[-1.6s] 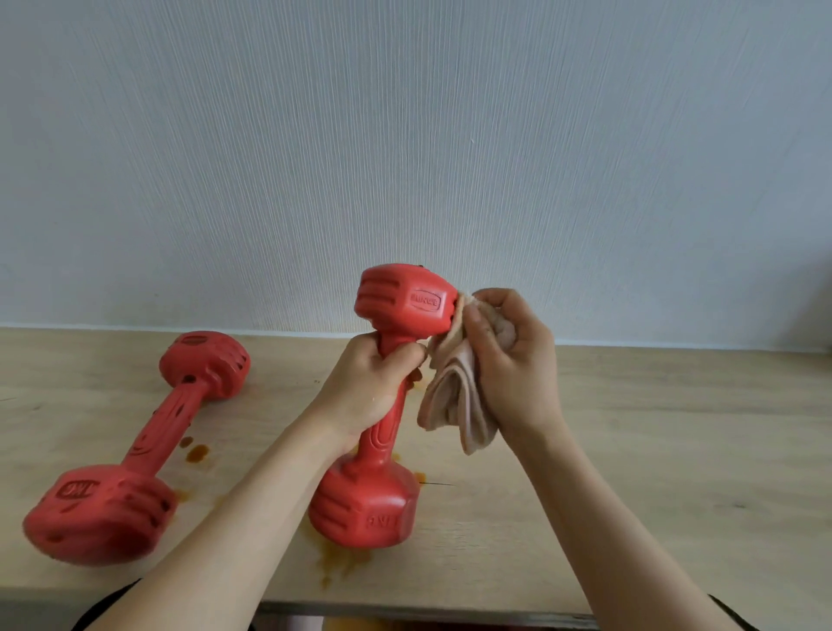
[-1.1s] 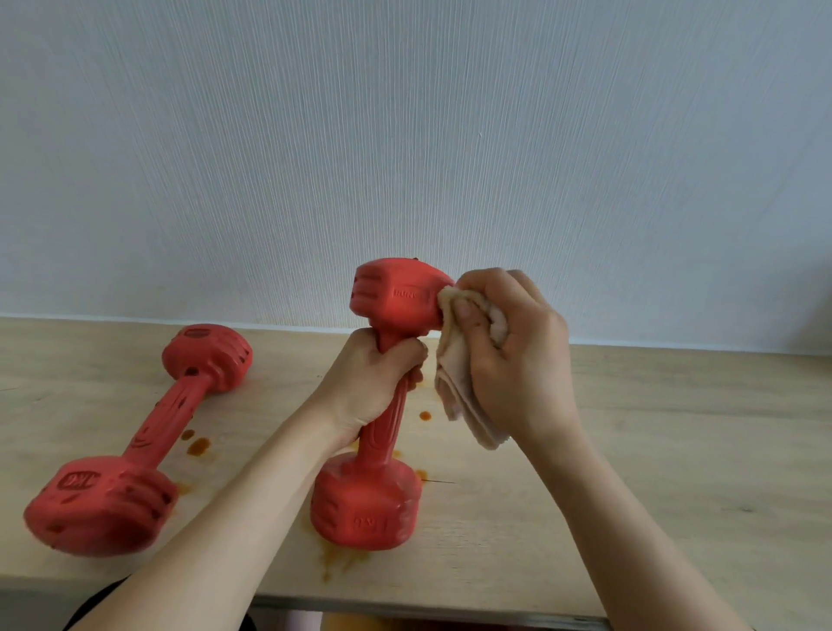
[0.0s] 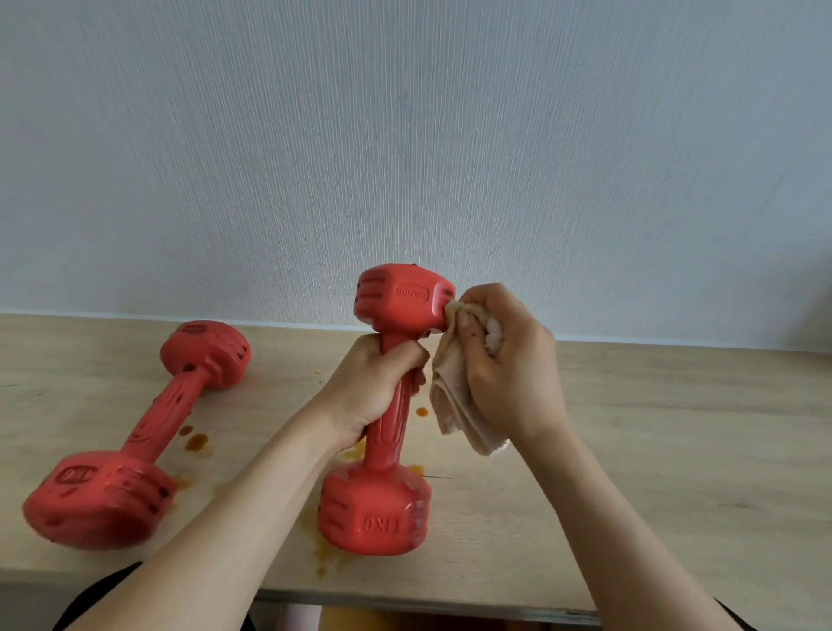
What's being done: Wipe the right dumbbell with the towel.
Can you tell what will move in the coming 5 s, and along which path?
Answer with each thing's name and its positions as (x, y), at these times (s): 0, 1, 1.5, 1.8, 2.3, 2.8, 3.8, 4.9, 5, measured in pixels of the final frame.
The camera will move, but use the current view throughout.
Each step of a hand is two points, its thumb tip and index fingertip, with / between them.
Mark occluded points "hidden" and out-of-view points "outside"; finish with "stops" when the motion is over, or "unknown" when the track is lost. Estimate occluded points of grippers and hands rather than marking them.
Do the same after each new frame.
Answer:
beige towel: (460, 381) (497, 380) (451, 364) (449, 375) (451, 374) (435, 380) (498, 385) (430, 336) (460, 348)
left hand: (429, 357)/(430, 375) (462, 371)/(456, 389) (430, 338)/(406, 368) (421, 338)/(411, 365) (422, 342)/(408, 370) (421, 340)/(408, 371) (457, 381)/(447, 395) (424, 354)/(430, 378) (437, 360)/(438, 390)
right hand: (464, 311)/(455, 310) (480, 303)/(474, 303) (461, 306)/(449, 304) (463, 309)/(455, 317) (456, 302)/(447, 312) (440, 311)/(436, 317) (473, 300)/(471, 302) (439, 315)/(424, 301) (461, 285)/(459, 285)

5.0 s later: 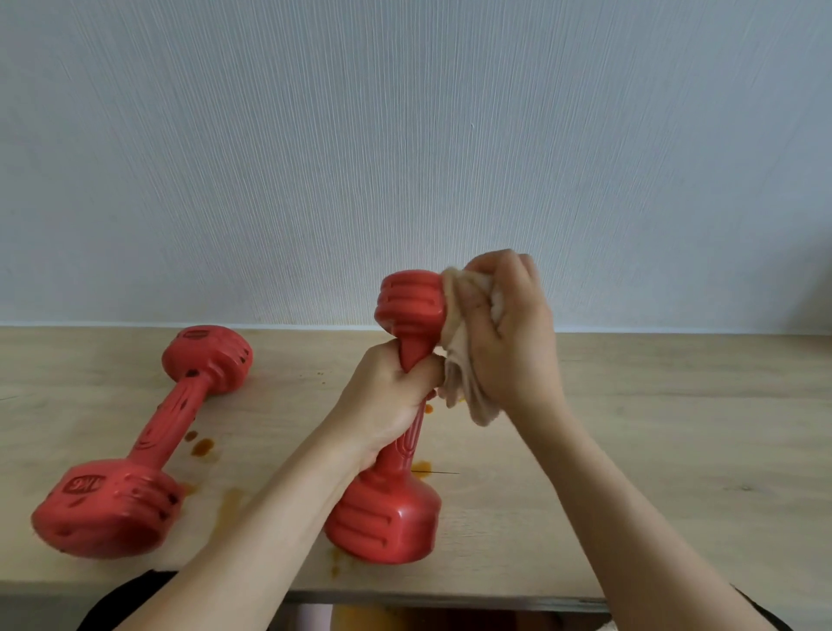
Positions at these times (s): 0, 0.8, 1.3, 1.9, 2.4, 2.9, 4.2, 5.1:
red dumbbell: (406, 415) (405, 415) (393, 409) (396, 407) (391, 416) (414, 422) (385, 388) (392, 411)
beige towel: (464, 343) (469, 349) (458, 378) (467, 371) (477, 367) (503, 376) (495, 358) (561, 383)
left hand: (441, 356)/(444, 386) (440, 360)/(441, 385) (430, 345)/(439, 370) (434, 348)/(438, 374) (439, 354)/(430, 374) (472, 379)/(448, 391) (426, 338)/(413, 358) (451, 385)/(436, 392)
right hand: (463, 281)/(461, 280) (462, 288)/(468, 288) (463, 306)/(462, 317) (475, 297)/(463, 301) (481, 300)/(479, 302) (491, 292)/(481, 304) (491, 289)/(486, 282) (509, 311)/(493, 317)

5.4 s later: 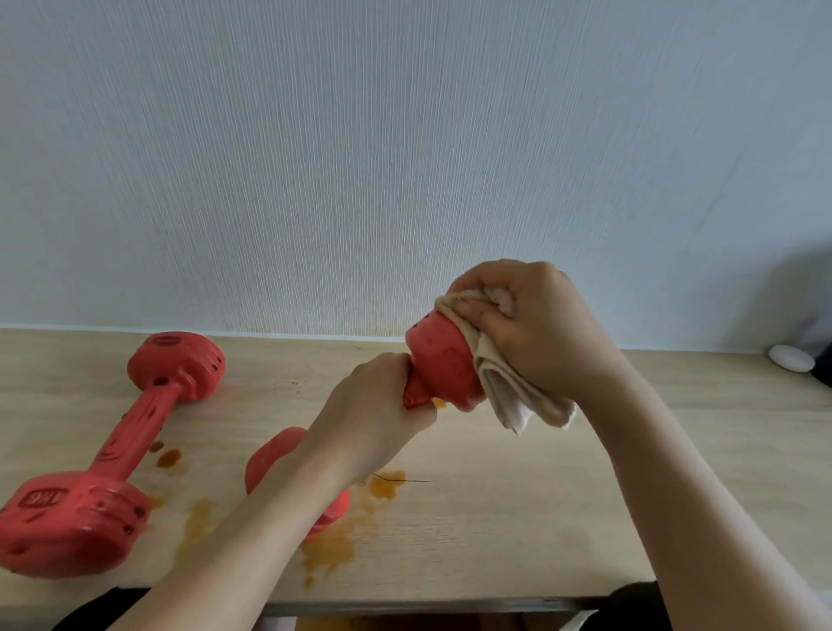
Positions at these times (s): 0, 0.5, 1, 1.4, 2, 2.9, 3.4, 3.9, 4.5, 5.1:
red dumbbell: (372, 422) (358, 415) (355, 422) (363, 420) (373, 406) (373, 411) (389, 394) (372, 375) (367, 391) (372, 389)
beige towel: (503, 364) (525, 369) (486, 363) (497, 367) (528, 401) (494, 351) (501, 359) (522, 327) (394, 316) (399, 322)
left hand: (431, 394)/(414, 404) (408, 387)/(400, 390) (413, 395)/(401, 393) (421, 397)/(414, 393) (440, 382)/(420, 378) (432, 383)/(418, 376) (438, 355)/(424, 364) (410, 334)/(391, 338) (414, 368)/(408, 331) (411, 352)/(415, 340)
right hand: (451, 296)/(444, 302) (489, 298)/(490, 296) (432, 290)/(422, 300) (456, 296)/(442, 308) (493, 329)/(486, 348) (434, 283)/(414, 302) (508, 293)/(517, 322) (537, 265)/(515, 284) (352, 330)/(402, 234) (362, 313)/(407, 264)

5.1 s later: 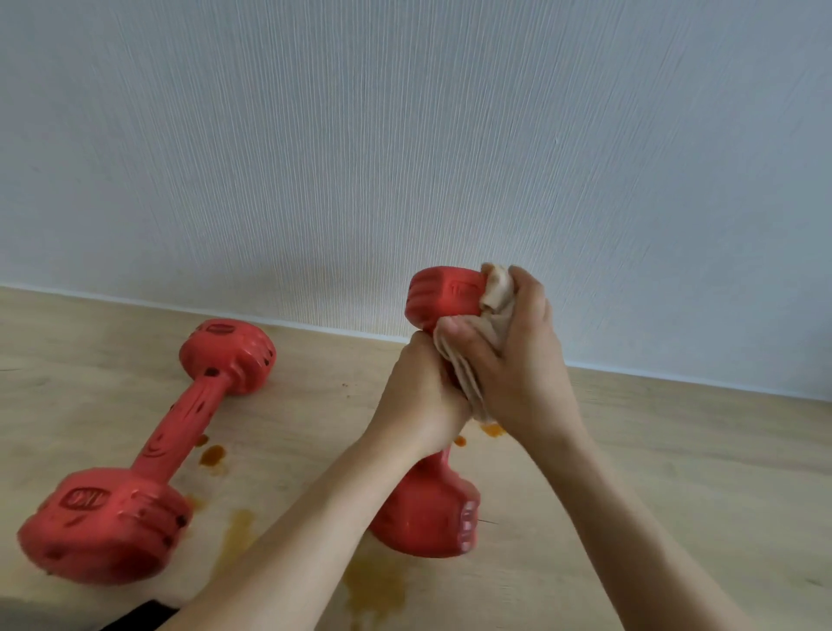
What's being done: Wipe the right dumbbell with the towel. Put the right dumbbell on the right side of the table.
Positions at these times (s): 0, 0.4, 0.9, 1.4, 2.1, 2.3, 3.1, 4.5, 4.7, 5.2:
red dumbbell: (437, 410) (455, 412) (473, 425) (473, 414) (492, 436) (496, 420) (493, 430) (497, 424) (550, 428) (799, 411)
beige towel: (476, 337) (512, 350) (540, 363) (539, 352) (559, 412) (565, 390) (556, 414) (567, 456) (656, 446) outside
left hand: (486, 373)/(491, 358) (502, 403)/(495, 359) (496, 428)/(512, 405) (488, 416)/(465, 401) (512, 484)/(504, 447) (517, 446)/(490, 414) (524, 481)/(509, 437) (520, 458)/(503, 441) (574, 460)/(547, 439) (831, 436)/(784, 437)
right hand: (437, 323)/(490, 269) (476, 333)/(513, 286) (500, 350)/(523, 298) (483, 333)/(552, 288) (556, 360)/(515, 346) (545, 343)/(518, 339) (538, 354)/(488, 353) (509, 422)/(526, 420) (610, 408)/(621, 407) outside

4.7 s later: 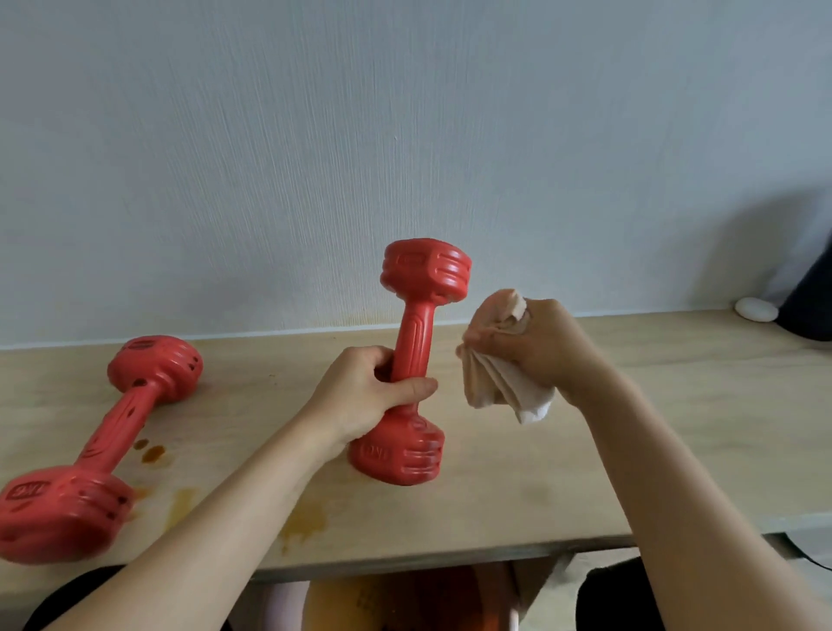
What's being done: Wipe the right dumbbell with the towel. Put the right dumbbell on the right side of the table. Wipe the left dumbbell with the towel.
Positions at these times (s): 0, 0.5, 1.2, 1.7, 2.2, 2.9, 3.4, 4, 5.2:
red dumbbell: (411, 360) (603, 312) (633, 343) stops
red dumbbell: (116, 431) (116, 431) (116, 431) (116, 431) (116, 431) (113, 431) (224, 417) (306, 418) (311, 402)
beige towel: (502, 360) (705, 345) (738, 368) (737, 360) (542, 365) (274, 409) (334, 384) (413, 379) (328, 450)
left hand: (439, 383)/(422, 374) (629, 327)/(605, 336) (660, 347)/(626, 354) (618, 332)/(593, 342) (469, 361)/(460, 355) (122, 434)/(88, 430) (234, 446)/(204, 433) (271, 420)/(249, 415) (285, 490)/(249, 400)
right hand: (461, 338)/(478, 339) (670, 303)/(711, 312) (699, 335)/(750, 330) (705, 312)/(763, 311) (509, 327)/(550, 309) (229, 382)/(275, 340) (297, 355)/(332, 329) (403, 325)/(411, 328) (273, 406)/(283, 388)

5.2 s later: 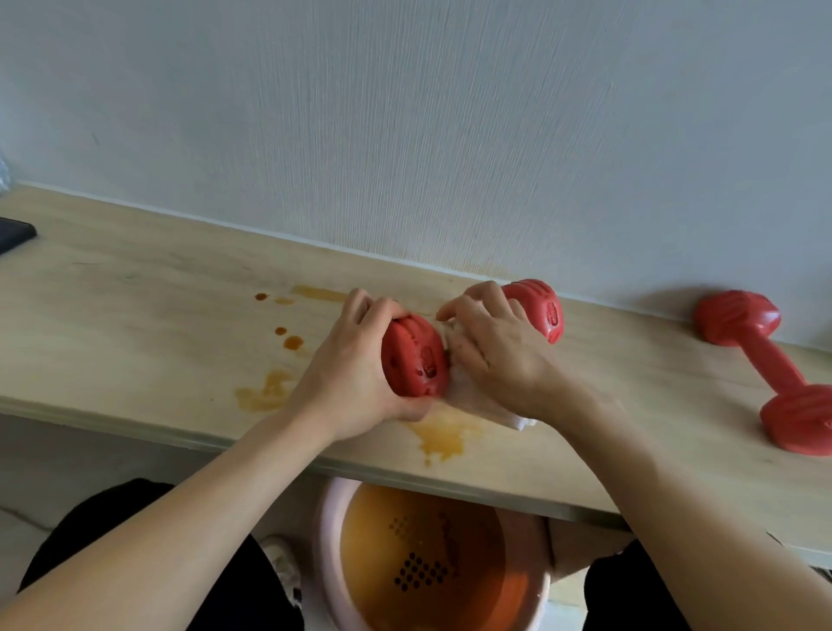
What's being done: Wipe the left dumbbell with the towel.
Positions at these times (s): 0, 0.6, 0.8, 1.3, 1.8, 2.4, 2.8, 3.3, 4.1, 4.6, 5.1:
red dumbbell: (474, 334) (465, 332) (462, 331) (460, 325) (454, 319) (452, 317) (454, 318) (451, 314) (439, 302) stops
beige towel: (484, 384) (476, 379) (499, 360) (506, 354) (504, 346) (485, 362) (479, 380) (498, 346) (494, 334) (490, 328) (486, 326)
left hand: (437, 409)/(412, 316) (436, 401)/(406, 314) (441, 401)/(405, 311) (441, 387)/(406, 309) (438, 369)/(396, 311) (440, 383)/(389, 314) (441, 381)/(390, 313) (440, 370)/(387, 309) (439, 374)/(382, 302) (436, 359)/(380, 304) (434, 348)/(375, 312)
right hand: (450, 327)/(438, 314) (456, 329)/(426, 323) (490, 319)/(468, 319) (488, 302)/(475, 315) (474, 292)/(461, 294) (435, 323)/(419, 314) (442, 336)/(413, 327) (465, 295)/(452, 290) (462, 283)/(446, 286) (460, 279)/(451, 289) (455, 279)/(446, 286)

